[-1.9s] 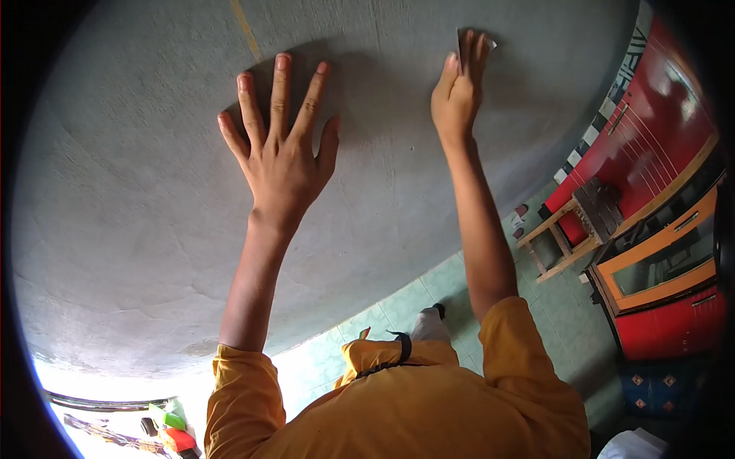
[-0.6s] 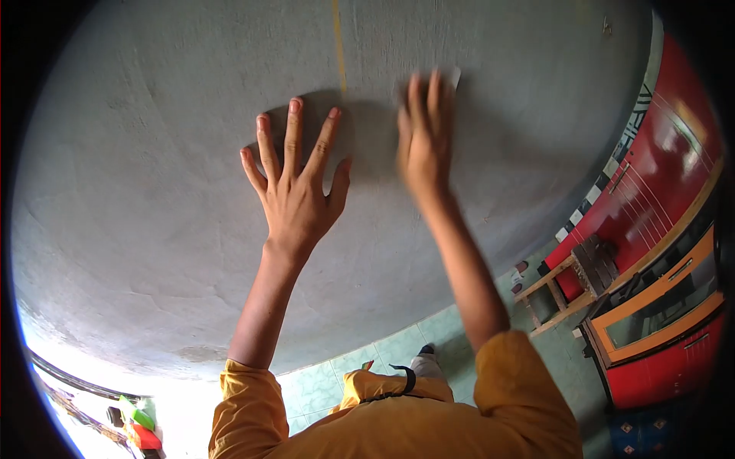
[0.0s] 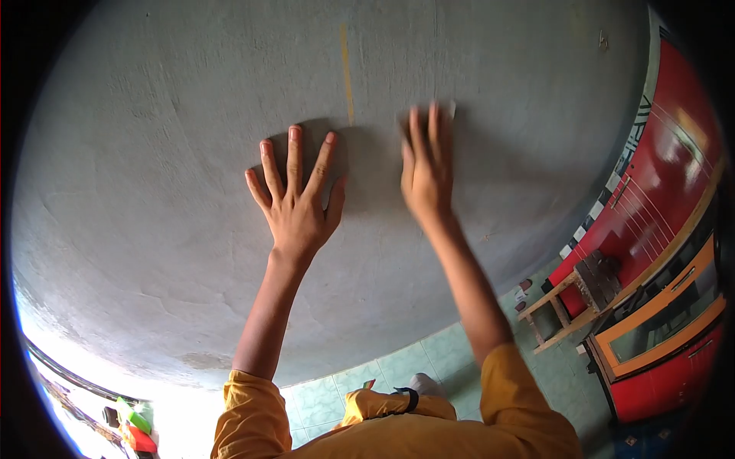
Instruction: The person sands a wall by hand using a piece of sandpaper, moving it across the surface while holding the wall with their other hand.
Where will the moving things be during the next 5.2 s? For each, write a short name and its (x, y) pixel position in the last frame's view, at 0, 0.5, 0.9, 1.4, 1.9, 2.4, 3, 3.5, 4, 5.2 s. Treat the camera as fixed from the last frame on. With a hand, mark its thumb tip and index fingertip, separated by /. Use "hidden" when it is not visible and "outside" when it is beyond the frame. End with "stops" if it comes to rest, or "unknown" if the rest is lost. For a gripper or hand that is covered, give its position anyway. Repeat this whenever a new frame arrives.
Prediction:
piece of sandpaper: (427, 120) (419, 62) (409, 32) (450, 65) (379, 176) (358, 190) (354, 63) (335, 119) (333, 207) (322, 227)
left hand: (336, 179)/(333, 139) (335, 177)/(333, 139) (338, 180)/(331, 140) (332, 175)/(333, 134) (297, 175)/(292, 131) unknown
right hand: (404, 145)/(413, 113) (398, 81)/(415, 47) (386, 58)/(403, 17) (422, 81)/(442, 50) (354, 190)/(373, 161) (341, 202)/(343, 174) (330, 98)/(340, 54) (314, 150)/(318, 111) (322, 224)/(315, 200) (304, 239)/(306, 215)

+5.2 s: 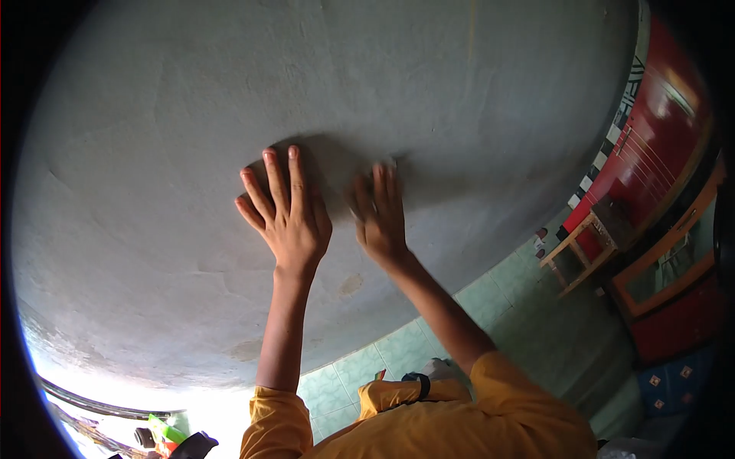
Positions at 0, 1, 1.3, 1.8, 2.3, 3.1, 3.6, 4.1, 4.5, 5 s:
piece of sandpaper: (374, 185) (440, 103) (420, 175) (458, 128) (514, 90) (544, 69) (540, 96) (525, 134) (533, 132) (539, 128)
left hand: (309, 188)/(290, 150) (318, 192)/(298, 155) (319, 193)/(303, 155) (354, 187)/(341, 146) (405, 165)/(404, 119) (484, 133)/(486, 94) (496, 124)/(497, 90) (499, 123)/(499, 88) (519, 119)/(524, 84) unknown
right hand: (354, 201)/(357, 173) (415, 120)/(436, 92) (394, 188)/(407, 162) (435, 138)/(452, 111) (488, 105)/(504, 87) (531, 76)/(537, 58) (528, 104)/(532, 85) (514, 143)/(517, 123) (523, 136)/(525, 121) (532, 128)/(538, 114)

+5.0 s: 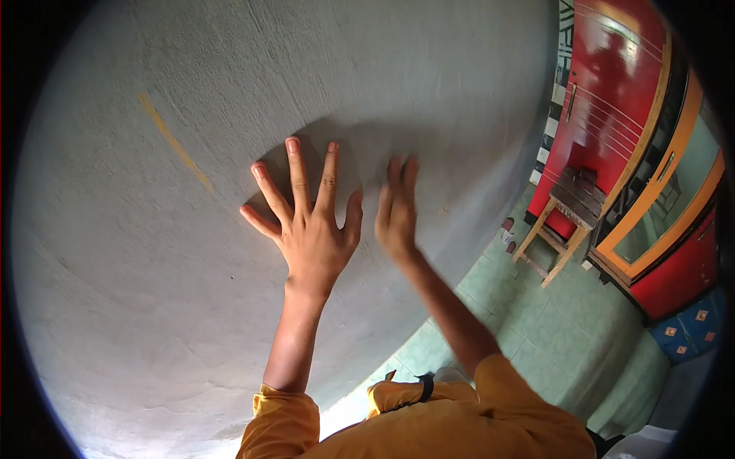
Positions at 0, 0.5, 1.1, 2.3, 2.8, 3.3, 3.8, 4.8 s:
piece of sandpaper: (400, 174) (434, 102) (435, 137) (471, 48) (457, 93) (429, 64) outside (242, 136)
right hand: (386, 182)/(396, 153) (419, 114)/(426, 91) (420, 150)/(430, 129) (459, 64)/(460, 42) (446, 109)/(446, 85) (413, 84)/(416, 53) (308, 21)/outside (240, 181)/(216, 142)

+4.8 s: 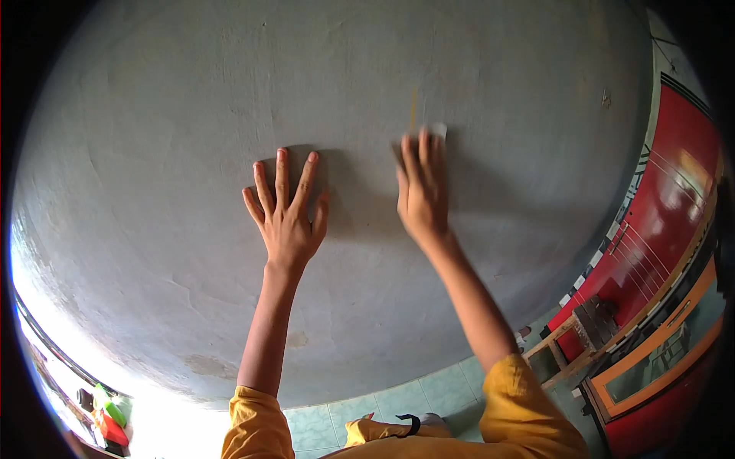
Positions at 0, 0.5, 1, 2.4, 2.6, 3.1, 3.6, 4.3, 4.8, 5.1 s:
piece of sandpaper: (420, 148) (389, 180) (359, 83) (353, 234) (371, 215) (398, 189) (405, 237) (502, 182) (473, 232) (525, 181)
left hand: (322, 196)/(316, 160) (316, 195)/(304, 160) (308, 197)/(281, 162) (295, 229)/(293, 192) (298, 230)/(295, 192) (309, 231)/(304, 194) (354, 226)/(349, 186) (432, 223)/(435, 186) (435, 224)/(436, 191) (449, 224)/(453, 192)
right hand: (398, 172)/(407, 140) (369, 198)/(378, 169) (340, 116)/(336, 81) (327, 242)/(347, 223) (345, 225)/(370, 206) (370, 209)/(393, 190) (385, 246)/(400, 228) (485, 189)/(497, 175) (457, 238)/(466, 221) (505, 192)/(519, 176)

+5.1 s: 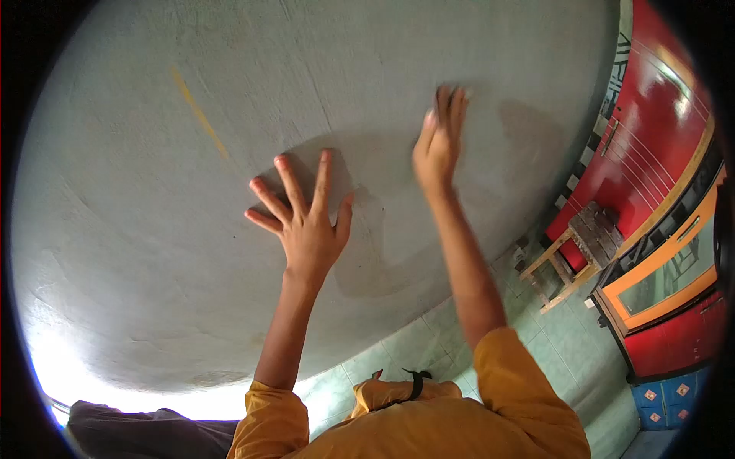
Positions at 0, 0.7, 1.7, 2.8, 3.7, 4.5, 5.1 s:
piece of sandpaper: (450, 102) (464, 121) (447, 133) (519, 9) (499, 9) outside outside
left hand: (346, 199)/(329, 160) (368, 193)/(356, 153) (391, 171)/(384, 128) (447, 116)/(441, 71) unknown
right hand: (422, 126)/(438, 98) (446, 133)/(457, 113) (428, 144)/(440, 121) (506, 15)/outside (481, 20)/outside outside outside

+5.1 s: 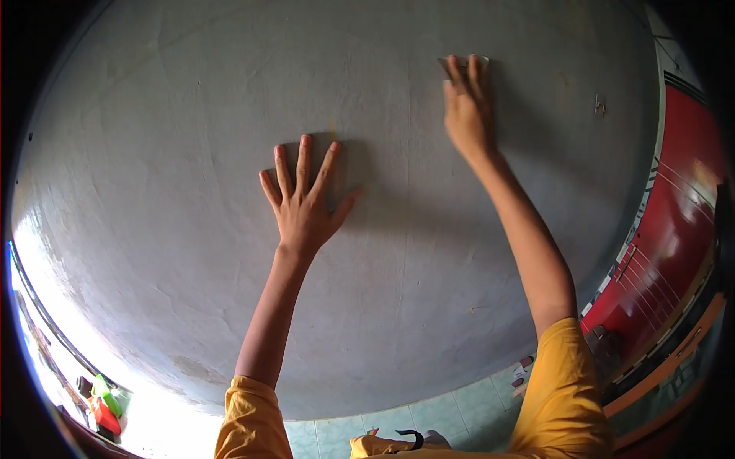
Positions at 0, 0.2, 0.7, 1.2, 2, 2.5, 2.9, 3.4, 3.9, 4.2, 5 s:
piece of sandpaper: (464, 71) (415, 85) (415, 112) (404, 164) (425, 181) (420, 205) (519, 175) (565, 163) (579, 160) (591, 179) (593, 176)
right hand: (454, 82)/(451, 59) (414, 102)/(403, 80) (415, 135)/(401, 118) (408, 186)/(391, 175) (448, 172)/(446, 150) (427, 216)/(418, 201) (489, 191)/(490, 173) (532, 177)/(530, 161) (563, 174)/(559, 161) (565, 191)/(564, 179) (576, 188)/(575, 177)

